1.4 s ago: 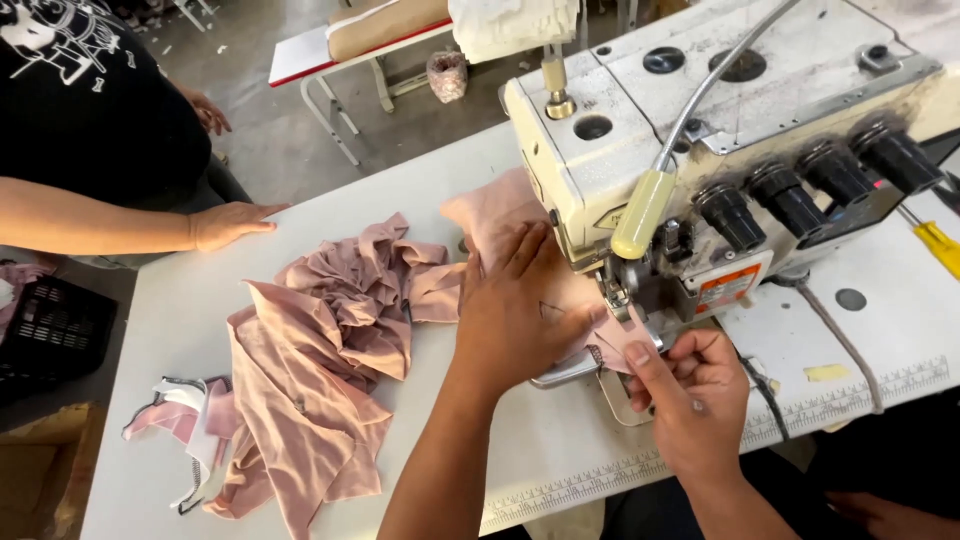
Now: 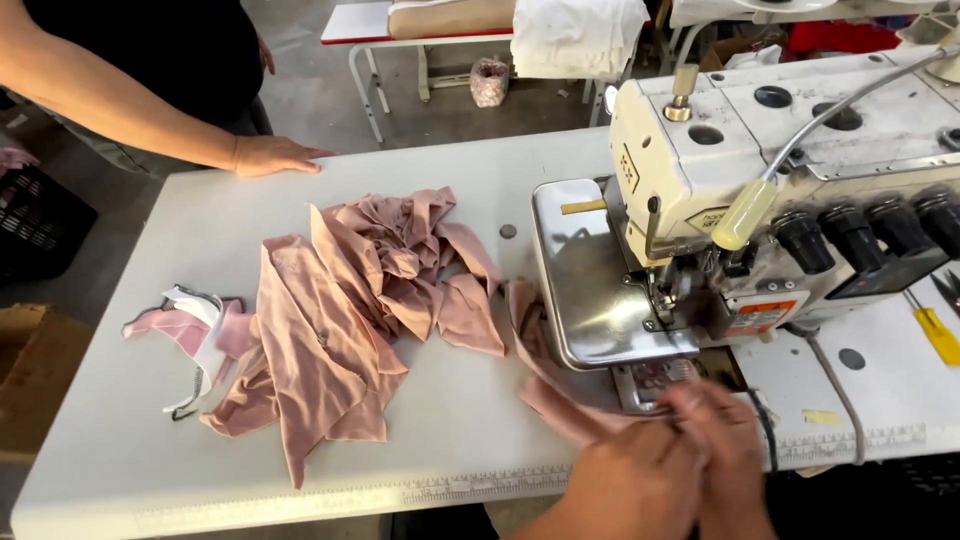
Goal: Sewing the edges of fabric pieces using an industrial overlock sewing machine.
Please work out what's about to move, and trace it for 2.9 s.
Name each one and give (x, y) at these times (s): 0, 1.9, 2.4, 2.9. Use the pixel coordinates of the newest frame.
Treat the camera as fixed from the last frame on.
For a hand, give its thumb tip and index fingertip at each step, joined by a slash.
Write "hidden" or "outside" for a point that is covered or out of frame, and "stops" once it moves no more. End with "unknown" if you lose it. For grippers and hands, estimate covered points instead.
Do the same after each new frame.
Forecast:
pink fabric strip: (558, 402) (511, 434) (442, 421) (384, 410)
left hand: (681, 464)/(687, 459) (346, 425)/(353, 440) unknown
right hand: (672, 396)/(663, 399) (677, 409)/(686, 421) (686, 441)/(675, 435) outside

